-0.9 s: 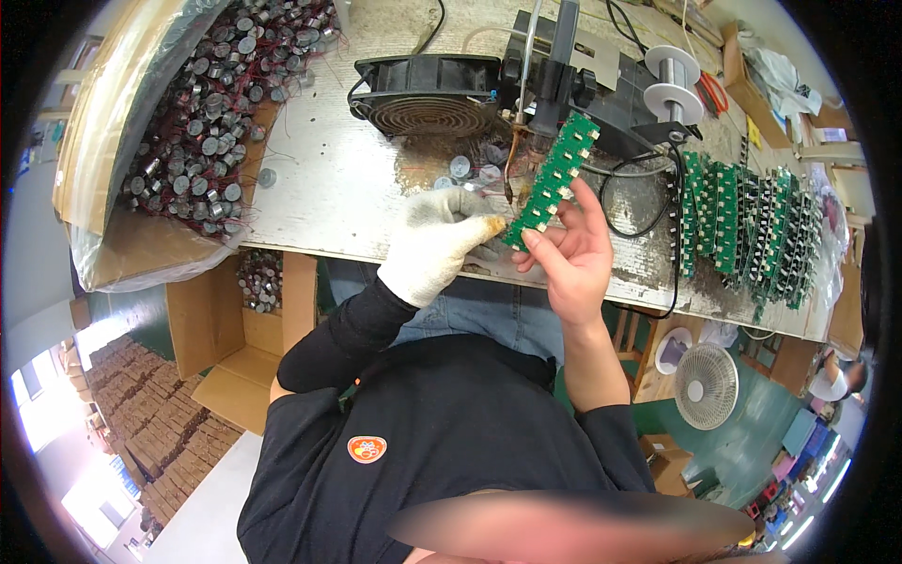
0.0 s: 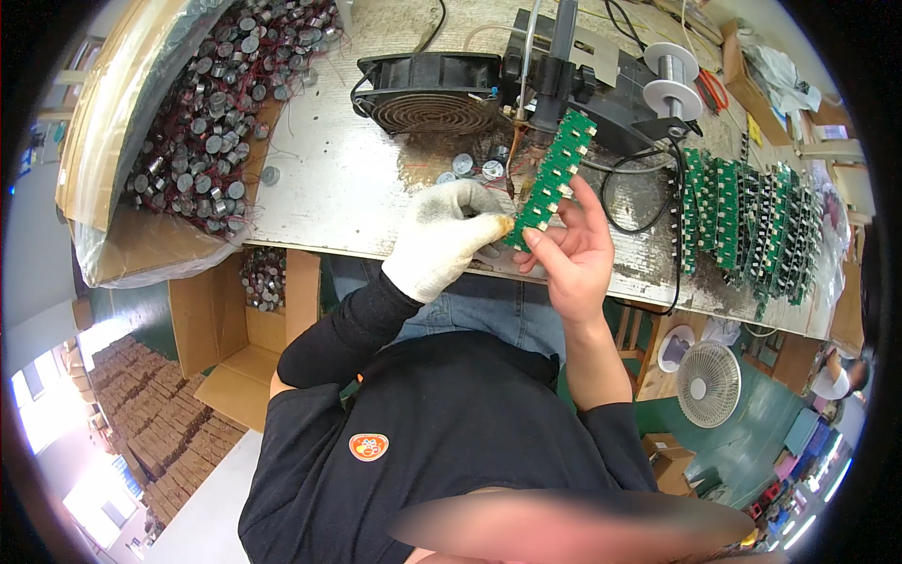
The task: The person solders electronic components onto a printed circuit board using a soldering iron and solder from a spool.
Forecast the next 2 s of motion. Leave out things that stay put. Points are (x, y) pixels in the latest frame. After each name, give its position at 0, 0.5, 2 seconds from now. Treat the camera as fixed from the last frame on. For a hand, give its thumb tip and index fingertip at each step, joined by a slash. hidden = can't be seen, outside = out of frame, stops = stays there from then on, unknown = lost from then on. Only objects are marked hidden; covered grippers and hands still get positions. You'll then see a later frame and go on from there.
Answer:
left hand: (500, 221)/(498, 223) (497, 229)/(489, 220) (415, 199)/(428, 191)

